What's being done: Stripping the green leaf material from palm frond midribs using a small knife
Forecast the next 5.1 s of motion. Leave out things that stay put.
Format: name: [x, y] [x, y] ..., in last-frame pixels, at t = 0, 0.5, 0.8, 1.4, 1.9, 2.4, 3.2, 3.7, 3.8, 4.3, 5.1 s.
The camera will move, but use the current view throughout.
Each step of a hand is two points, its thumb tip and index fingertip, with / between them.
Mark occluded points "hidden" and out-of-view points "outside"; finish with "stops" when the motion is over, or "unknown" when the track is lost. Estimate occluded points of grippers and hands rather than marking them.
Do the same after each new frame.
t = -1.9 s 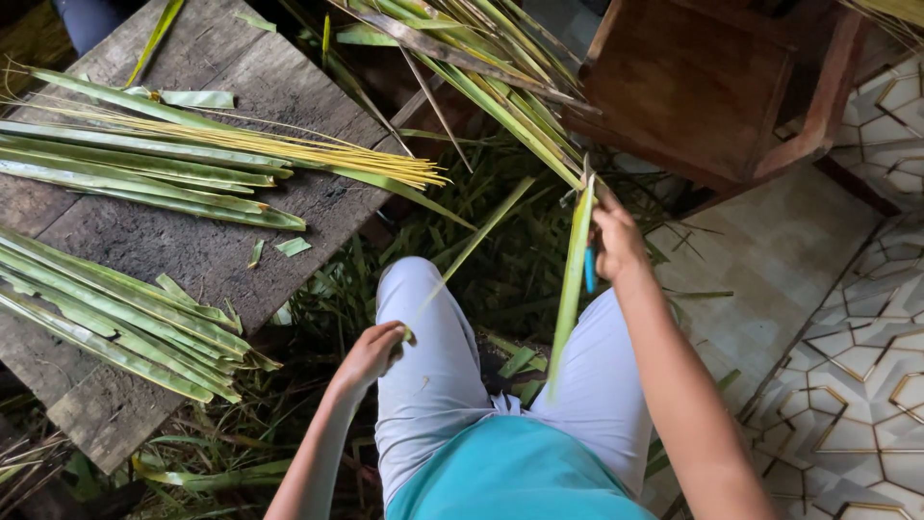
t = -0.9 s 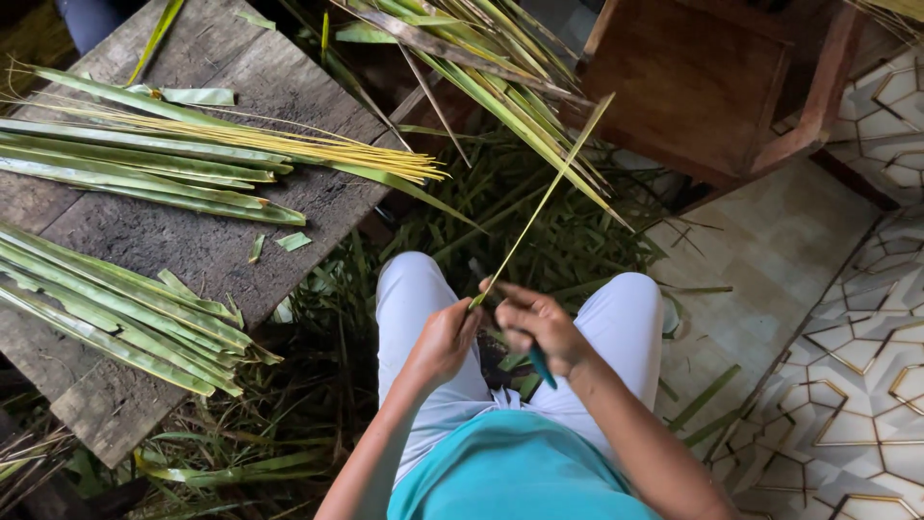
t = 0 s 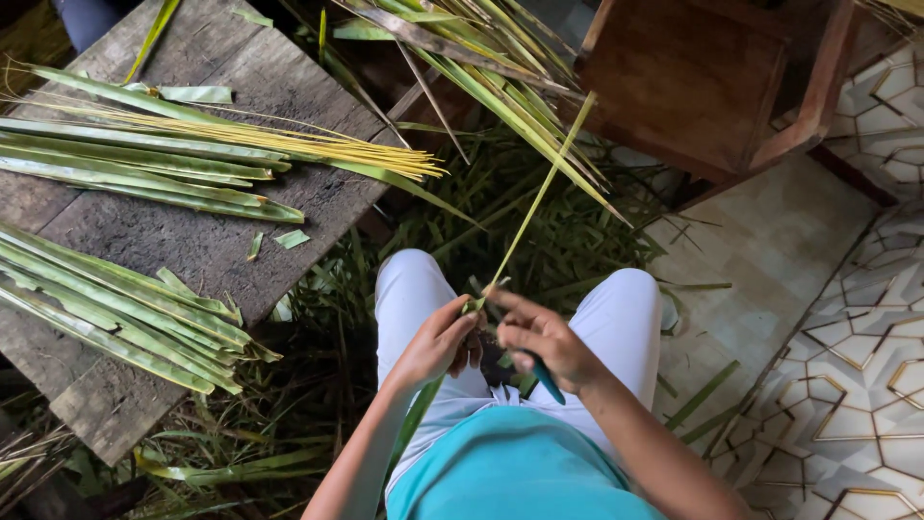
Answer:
small knife with blue handle: [520, 344] [544, 308] [516, 341] [526, 334] [523, 345] [529, 334] [579, 288] [581, 296] [582, 294] [566, 315] [588, 298]
palm leaflet with yellow midrib: [497, 277] [500, 289] [498, 285] [493, 296] [495, 302] [480, 308] [478, 321] [470, 333] [472, 338] [472, 330] [481, 331]
left hand: [473, 313]/[480, 325] [472, 331]/[477, 339] [465, 328]/[470, 319] [472, 333]/[473, 348] [465, 336]/[466, 354] [455, 343]/[466, 321] [446, 359]/[461, 343] [442, 358]/[459, 371] [448, 362]/[463, 366] [478, 334]/[492, 331] [473, 339]/[487, 346]
right hand: [507, 330]/[495, 290] [534, 297]/[517, 266] [507, 324]/[491, 292] [518, 319]/[500, 285] [516, 331]/[498, 296] [521, 314]/[507, 280] [571, 275]/[555, 242] [570, 281]/[555, 251] [576, 278]/[563, 246] [556, 290]/[541, 268] [579, 283]/[568, 247]

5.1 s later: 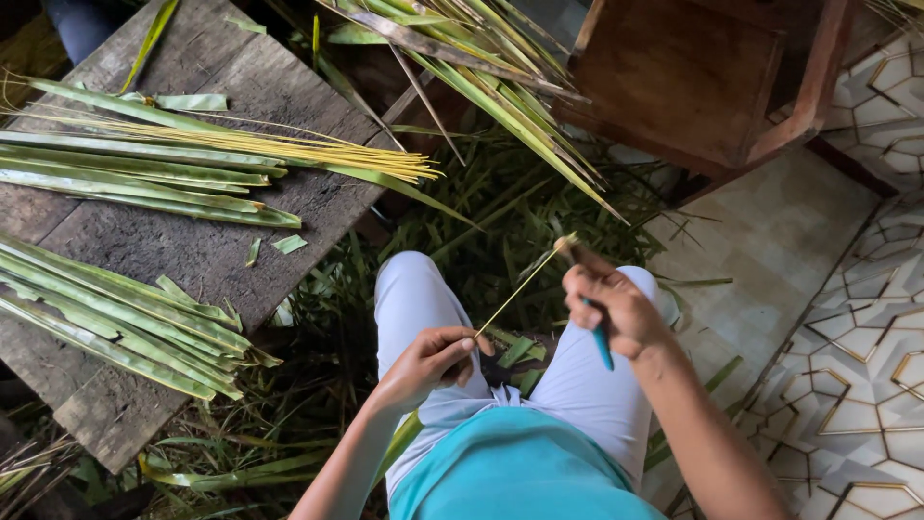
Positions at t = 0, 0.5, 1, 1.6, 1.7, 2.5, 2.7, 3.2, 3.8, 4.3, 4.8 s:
small knife with blue handle: [585, 296] [533, 346] [615, 276] [593, 293] [616, 275] [567, 310] [577, 298] [560, 314] [525, 339] [525, 339] [533, 331]
palm leaflet with yellow midrib: [479, 332] [474, 316] [458, 329] [461, 328] [458, 324] [496, 289] [506, 282] [493, 249] [555, 197] [577, 216] [573, 208]
left hand: [472, 340]/[486, 347] [471, 333]/[483, 315] [447, 341]/[465, 315] [454, 334]/[471, 310] [450, 334]/[464, 310] [476, 344]/[467, 291] [455, 335]/[445, 289] [441, 332]/[437, 321] [500, 316]/[498, 316] [494, 311]/[500, 324] [508, 310]/[513, 314]
right hand: [575, 281]/[563, 246] [528, 326]/[514, 301] [605, 258]/[596, 222] [582, 271]/[573, 236] [602, 260]/[595, 220] [562, 292]/[547, 260] [574, 279]/[561, 246] [550, 292]/[538, 260] [512, 324]/[508, 311] [510, 335]/[515, 334] [521, 320]/[520, 325]

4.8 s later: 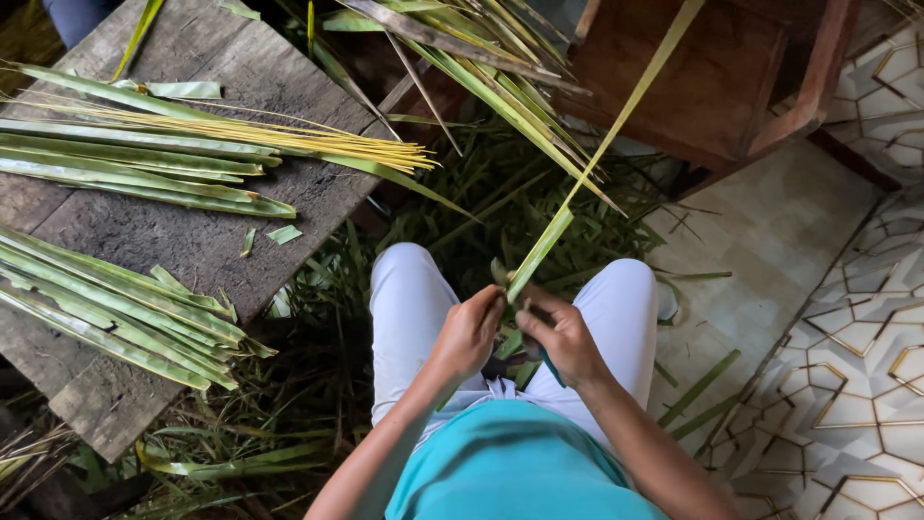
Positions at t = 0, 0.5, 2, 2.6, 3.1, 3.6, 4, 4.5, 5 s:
small knife with blue handle: [528, 324] [569, 260] [578, 255] [573, 287] [519, 344] [591, 275] [560, 306] [532, 325] [564, 309]
palm leaflet with yellow midrib: [570, 199] [515, 232] [520, 241] [542, 256] [557, 229] [555, 236] [558, 234] [582, 200] [575, 169]
left hand: [503, 303]/[508, 307] [467, 315]/[471, 326] [450, 330]/[455, 352] [471, 329]/[472, 352] [474, 323]/[475, 328] [468, 338]/[473, 342] [464, 337]/[469, 338] [476, 331]/[478, 321] [481, 337]/[487, 329]
right hand: [516, 313]/[515, 318] [564, 238]/[563, 221] [567, 242]/[550, 211] [565, 275]/[553, 247] [510, 327]/[496, 295] [576, 256]/[563, 238] [549, 290]/[537, 259] [525, 304]/[510, 269] [554, 289]/[538, 252]

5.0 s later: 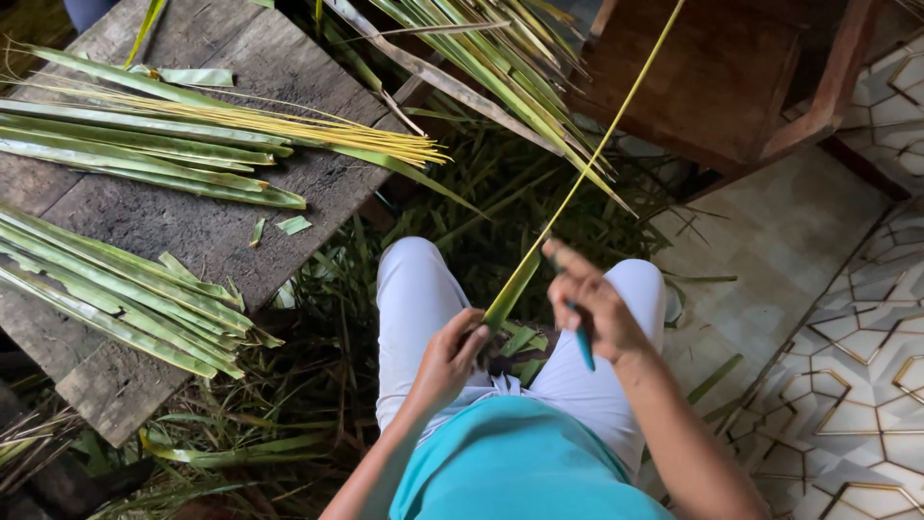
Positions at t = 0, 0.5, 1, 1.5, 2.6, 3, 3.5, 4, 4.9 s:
small knife with blue handle: [572, 308] [524, 339] [523, 338] [567, 288] [556, 304] [525, 339] [587, 272] [557, 317] [602, 277]
palm leaflet with yellow midrib: [586, 168] [619, 180] [642, 184] [592, 183] [604, 175] [651, 170] [613, 188] [604, 170] [629, 189]
left hand: [488, 334]/[494, 326] [505, 317]/[513, 314] [490, 310]/[489, 330] [491, 308]/[496, 327] [489, 319]/[492, 328] [491, 323]/[485, 313] [479, 332]/[481, 325] [481, 319]/[487, 336] [467, 338]/[469, 317]
right hand: [562, 287]/[546, 250] [512, 335]/[512, 324] [521, 339]/[508, 317] [566, 273]/[558, 265] [548, 284]/[534, 259] [517, 319]/[504, 289] [579, 252]/[569, 230] [546, 296]/[534, 267] [586, 257]/[579, 232]

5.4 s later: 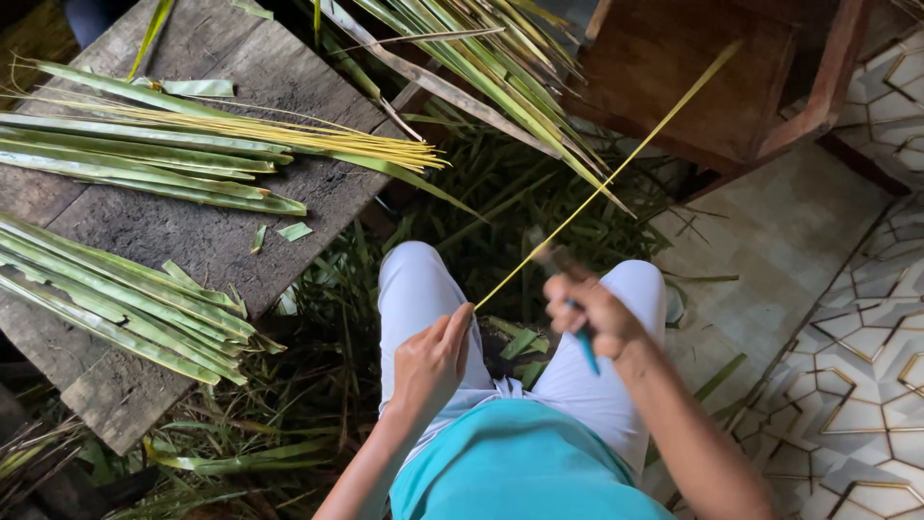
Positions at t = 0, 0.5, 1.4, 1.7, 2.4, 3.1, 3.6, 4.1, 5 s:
small knife with blue handle: [569, 303] [553, 314] [540, 349] [550, 332] [598, 302] [551, 290] [538, 252] [558, 286] [582, 270]
palm leaflet with yellow midrib: [606, 182] [605, 190] [393, 273] [365, 381] [494, 315] [512, 309] [498, 321] [467, 309] [484, 317]
left hand: [465, 324]/[472, 304] [465, 319]/[475, 302] [497, 274]/[499, 270] [506, 299]/[512, 294] [507, 315]/[522, 284] [508, 311]/[521, 292] [487, 330]/[499, 311] [462, 328]/[473, 305] [476, 336]/[488, 318]
right hand: [551, 281]/[541, 260] [540, 292]/[534, 273] [541, 335]/[518, 307] [553, 310]/[533, 288] [595, 282]/[582, 260] [543, 293]/[548, 284] [541, 263]/[533, 228] [545, 262]/[547, 244] [569, 251]/[567, 222]

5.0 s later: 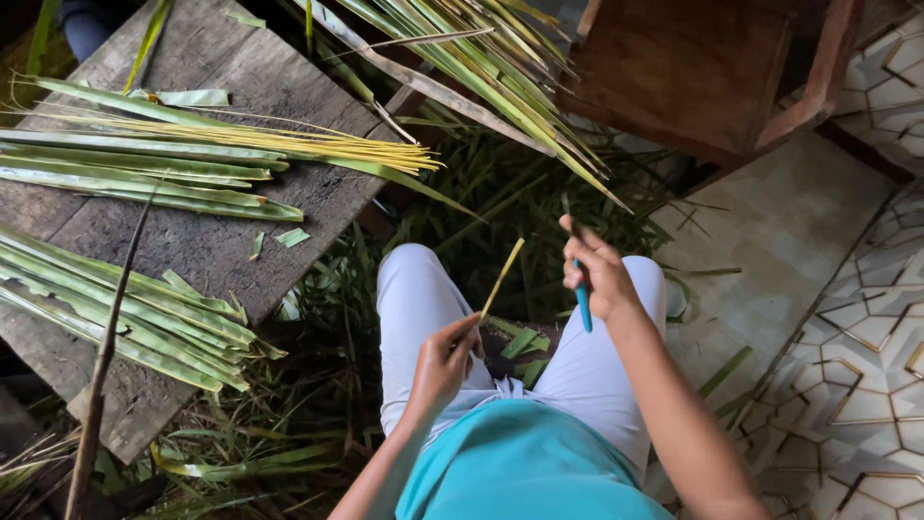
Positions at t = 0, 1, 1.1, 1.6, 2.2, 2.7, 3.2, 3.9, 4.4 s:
small knife with blue handle: [577, 266] [561, 288] [533, 316] [559, 286] [535, 326] [548, 304] [537, 299] [532, 321] [535, 326]
left hand: [473, 335]/[484, 317] [476, 328]/[484, 308] [481, 318]/[490, 298] [484, 332]/[497, 313] [484, 319]/[499, 305] [480, 332]/[491, 316] [476, 336]/[489, 315] [484, 323]/[497, 303] [471, 332]/[483, 316]
right hand: [564, 247]/[561, 218] [549, 269]/[538, 242] [522, 299]/[514, 268] [551, 260]/[547, 229] [524, 308]/[514, 279] [535, 284]/[525, 259] [530, 276]/[519, 250] [522, 302]/[510, 274] [524, 309]/[513, 276]

